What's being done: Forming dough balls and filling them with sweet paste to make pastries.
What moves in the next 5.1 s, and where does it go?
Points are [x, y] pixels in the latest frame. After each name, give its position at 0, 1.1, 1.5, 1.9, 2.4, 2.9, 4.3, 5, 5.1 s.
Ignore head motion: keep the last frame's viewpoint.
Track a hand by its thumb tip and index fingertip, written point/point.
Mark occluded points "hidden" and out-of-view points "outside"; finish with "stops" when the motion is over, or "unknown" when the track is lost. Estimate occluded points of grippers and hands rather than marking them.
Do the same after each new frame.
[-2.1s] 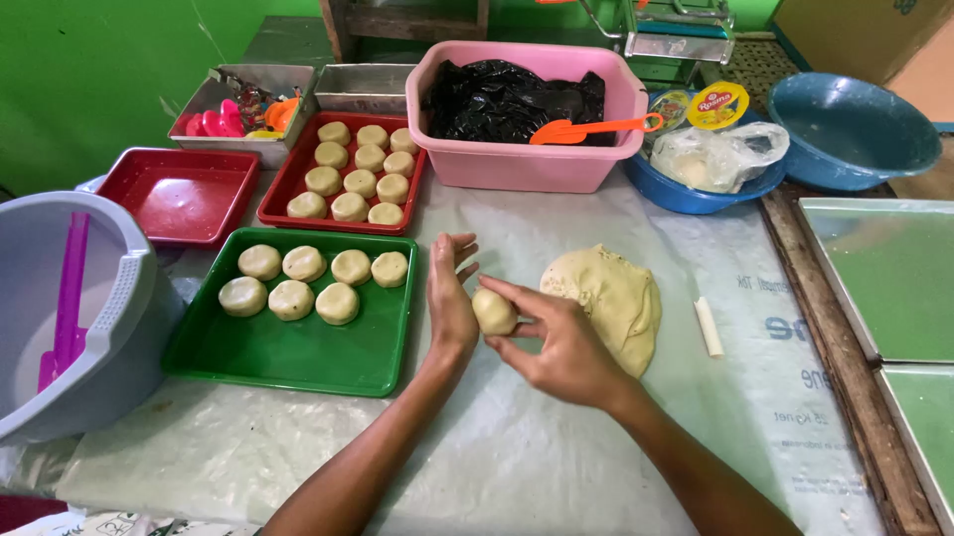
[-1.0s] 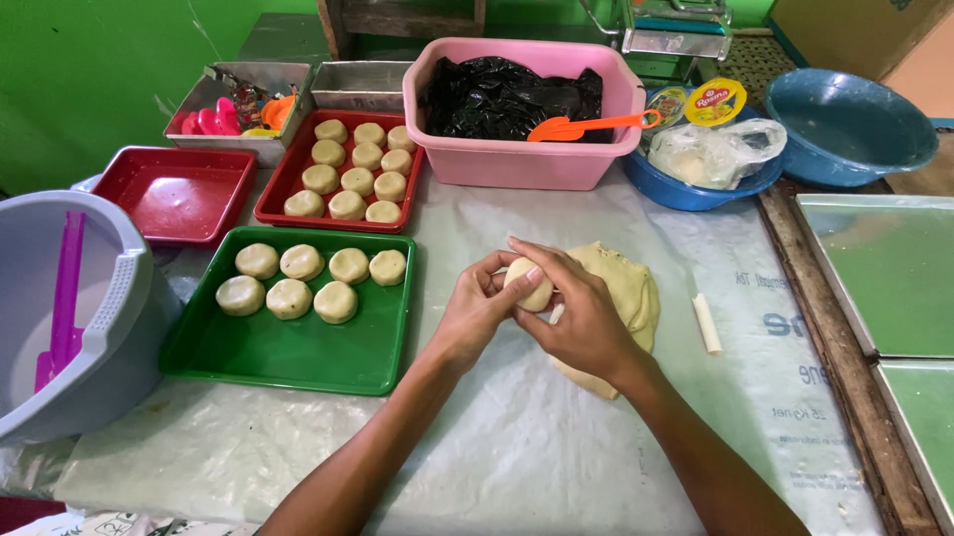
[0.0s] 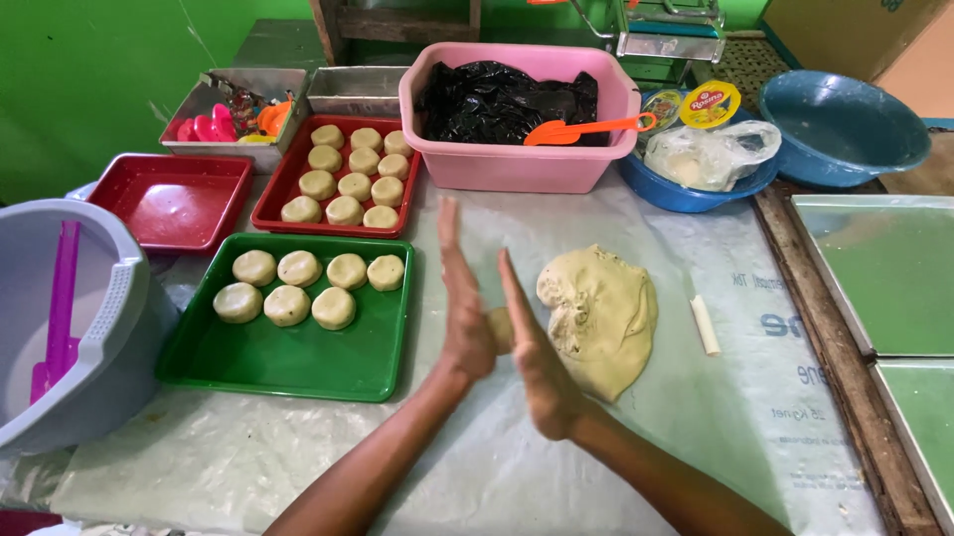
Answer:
round dough ball: [501, 329] [496, 322] [575, 331] [551, 321] [501, 317] [574, 320] [535, 290] stops
left hand: [484, 291]/[457, 203] [472, 297]/[446, 204] [591, 422]/[559, 245] [580, 345]/[520, 228] [498, 283]/[469, 203] [606, 367]/[558, 250] [542, 285]/[550, 282] [545, 285]/[543, 270] [545, 288]/[535, 263]
right hand: [527, 344]/[506, 254] [525, 311]/[499, 258] [600, 290]/[571, 225] [574, 275]/[550, 209] [530, 293]/[492, 262] [596, 255]/[566, 221] [519, 309]/[519, 252] [515, 307]/[519, 270] [513, 311]/[521, 271]

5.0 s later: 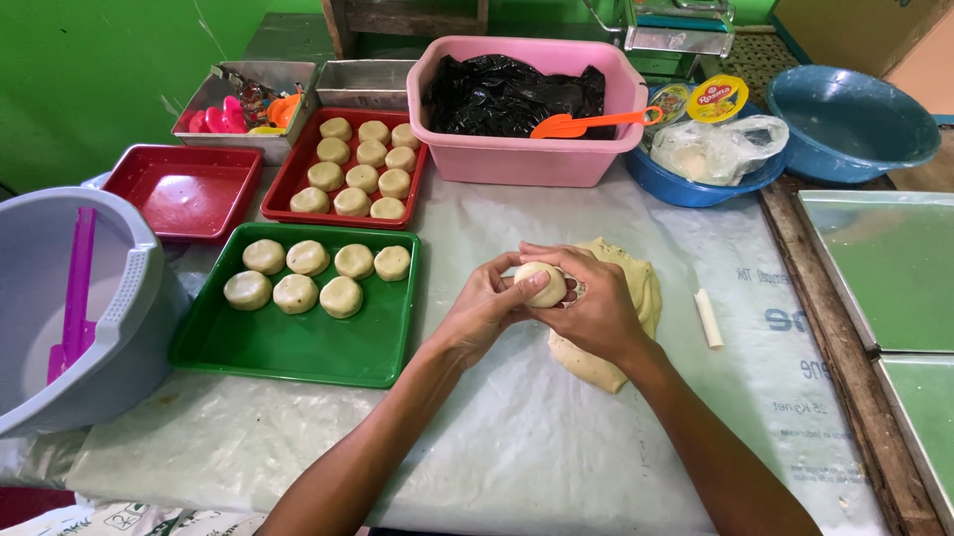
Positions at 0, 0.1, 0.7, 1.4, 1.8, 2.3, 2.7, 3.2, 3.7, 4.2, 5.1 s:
round dough ball: [540, 284] [539, 286] [545, 287] [545, 300] [546, 288] [550, 296] [556, 287] [552, 305] [554, 289] [537, 279] [518, 288]
left hand: [545, 277]/[544, 263] [545, 280]/[536, 256] [557, 300]/[517, 226] [554, 299]/[519, 240] [555, 299]/[522, 235] [553, 289]/[528, 240] [561, 296]/[526, 247] [547, 281]/[529, 246] [558, 288]/[531, 242] [579, 312]/[558, 248] [567, 307]/[550, 288]
right hand: [516, 298]/[520, 262] [513, 303]/[521, 263] [518, 313]/[516, 260] [514, 311]/[509, 279] [522, 309]/[519, 265] [518, 314]/[517, 279] [529, 294]/[533, 269] [516, 316]/[522, 295] [521, 306]/[533, 274] [523, 295]/[529, 248] [516, 292]/[509, 264]

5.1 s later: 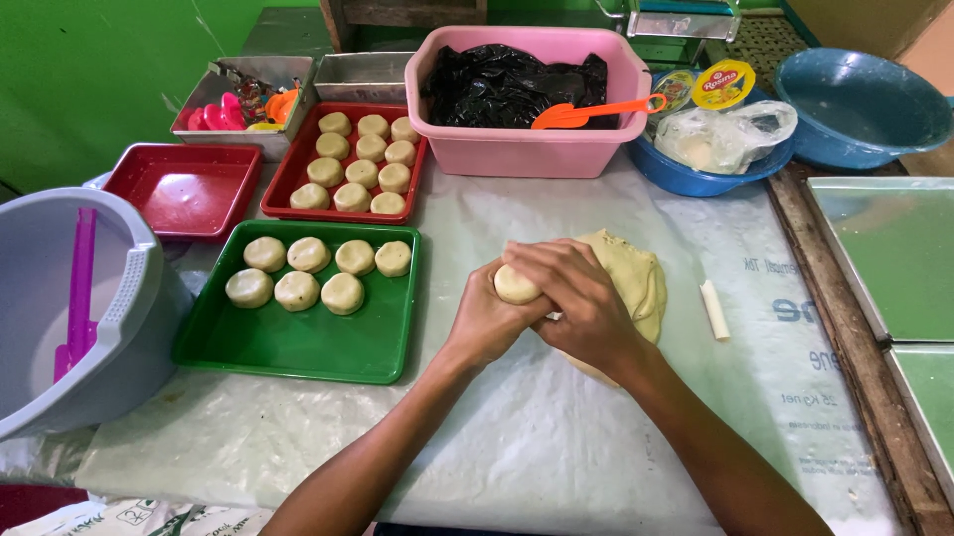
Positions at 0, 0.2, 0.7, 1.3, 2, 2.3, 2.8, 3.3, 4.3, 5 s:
round dough ball: [517, 283] [519, 284] [510, 279] [527, 280] [521, 274] [523, 278] [529, 278] [539, 284] [561, 270] [467, 236]
left hand: [568, 301]/[551, 282] [567, 303]/[547, 286] [559, 294]/[540, 269] [556, 283]/[518, 228] [548, 283]/[507, 237] [542, 273]/[508, 228] [552, 289]/[518, 219] [557, 299]/[524, 221] [572, 267]/[522, 206] [653, 308]/[651, 295]
right hand: [515, 287]/[508, 259] [516, 286]/[503, 265] [506, 301]/[499, 255] [523, 297]/[518, 255] [521, 293]/[514, 256] [521, 305]/[516, 243] [530, 308]/[522, 251] [522, 311]/[527, 250] [567, 293]/[560, 247] [479, 268]/[462, 209]

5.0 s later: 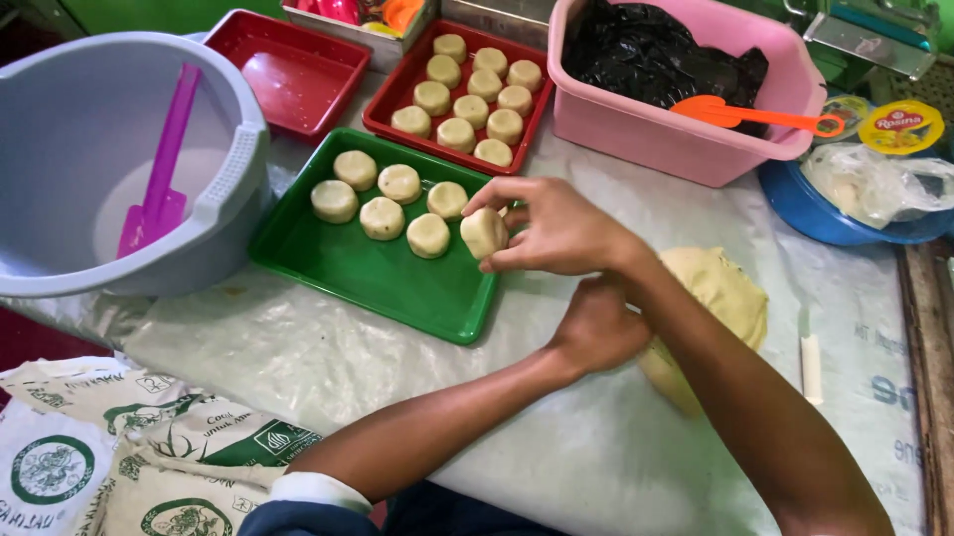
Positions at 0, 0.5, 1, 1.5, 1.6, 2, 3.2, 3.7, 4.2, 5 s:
round dough ball: [483, 234] [476, 241] [479, 231] [437, 274] stops
large lump of dough: [711, 310] [711, 310] [711, 310] [711, 310] [692, 305] [667, 288] [675, 298] [658, 299] [642, 285] [658, 258]
left hand: [654, 310]/[653, 297] [650, 307]/[640, 299] [637, 313]/[624, 309] [564, 285]/[567, 269] [546, 279]/[554, 266] [543, 288]/[540, 266] [613, 359]/[568, 248] [604, 363]/[621, 315] [619, 327]/[607, 309] [573, 294]/[549, 248]
right hand: [486, 268]/[470, 209] [479, 264]/[473, 230] [481, 245]/[484, 214] [606, 259]/[604, 245] [575, 285]/[572, 273] [548, 295]/[561, 297] [616, 235]/[607, 250] [630, 230]/[618, 242] [617, 249]/[602, 252] [572, 264]/[590, 280]

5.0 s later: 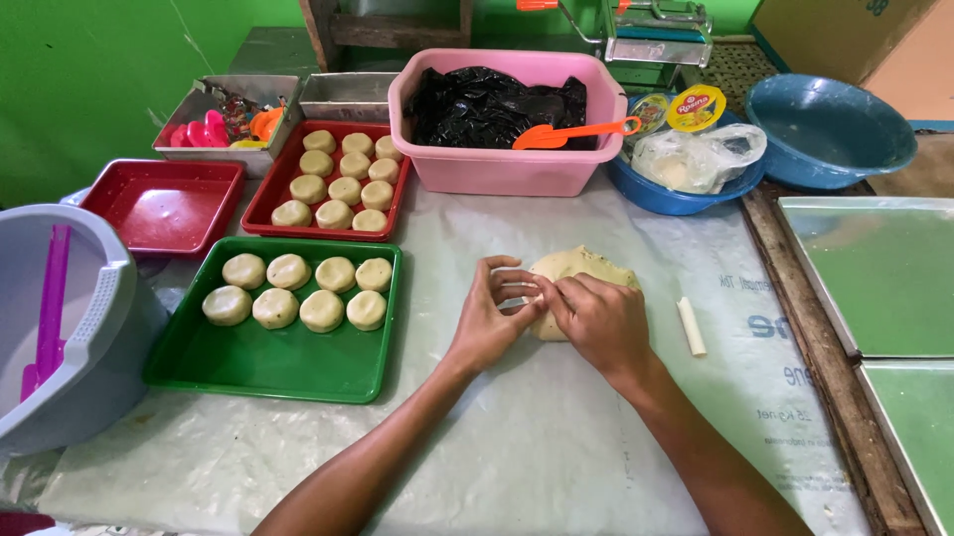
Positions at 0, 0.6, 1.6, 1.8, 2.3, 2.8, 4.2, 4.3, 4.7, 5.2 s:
large lump of dough: [584, 286] [586, 298] [578, 296] [576, 294] [580, 297] [574, 293] [588, 302] [587, 302] [580, 304] [570, 302]
torn piece of dough: hidden hidden hidden hidden hidden hidden [621, 239] [641, 249] [642, 285] [589, 309]
left hand: [544, 311]/[521, 265] [583, 342]/[566, 272] [605, 361]/[569, 282] [602, 354]/[573, 299] [586, 342]/[576, 316] [584, 343]/[574, 304] [585, 332]/[568, 311] [580, 338]/[573, 310] [582, 335]/[571, 306] [541, 321]/[543, 270]
right hand: [541, 282]/[560, 296] [588, 239]/[591, 294] [595, 235]/[583, 289] [598, 233]/[586, 286] [603, 234]/[595, 266] [551, 272]/[565, 292] [641, 235]/[632, 196] [655, 227]/[630, 204] [664, 222]/[626, 269] [576, 253]/[585, 297]

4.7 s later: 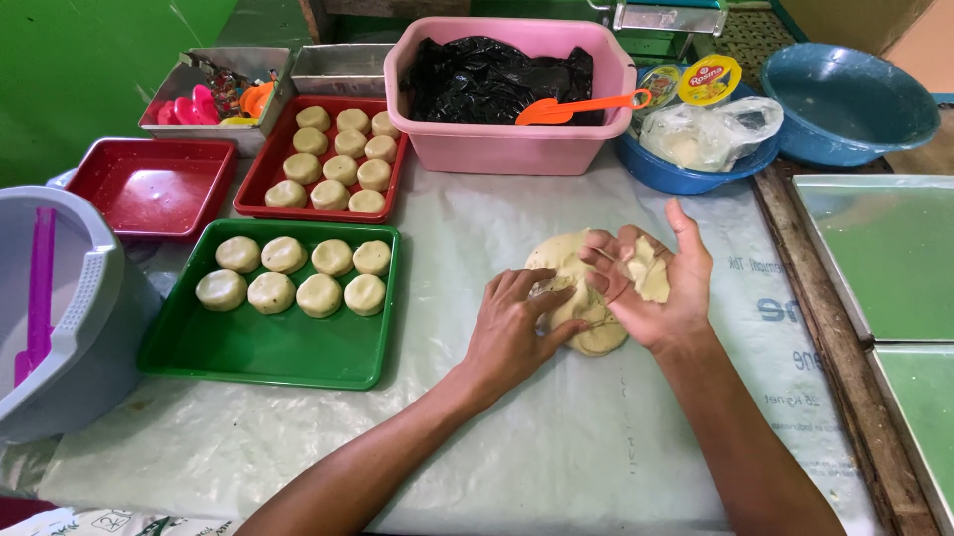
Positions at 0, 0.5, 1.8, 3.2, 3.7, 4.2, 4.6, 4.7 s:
large lump of dough: [581, 292] [570, 289] [582, 290] [576, 283] [575, 288] [585, 291] [590, 273] [590, 273]
torn piece of dough: [645, 271] [590, 297] [483, 286] [530, 315] [533, 312] [537, 308] [514, 298] [515, 304]
left hand: [583, 324]/[572, 293] [540, 309]/[543, 256] [507, 259]/[519, 265] [577, 326]/[566, 287] [568, 315]/[570, 303] [576, 313]/[556, 272] [512, 255]/[542, 248] [517, 258]/[546, 249]
right hand: [670, 205]/[629, 255] [577, 238]/[586, 284] [533, 287]/[538, 250] [579, 308]/[564, 294] [572, 284]/[553, 281] [613, 233]/[613, 205] [530, 285]/[548, 269] [520, 291]/[536, 278]

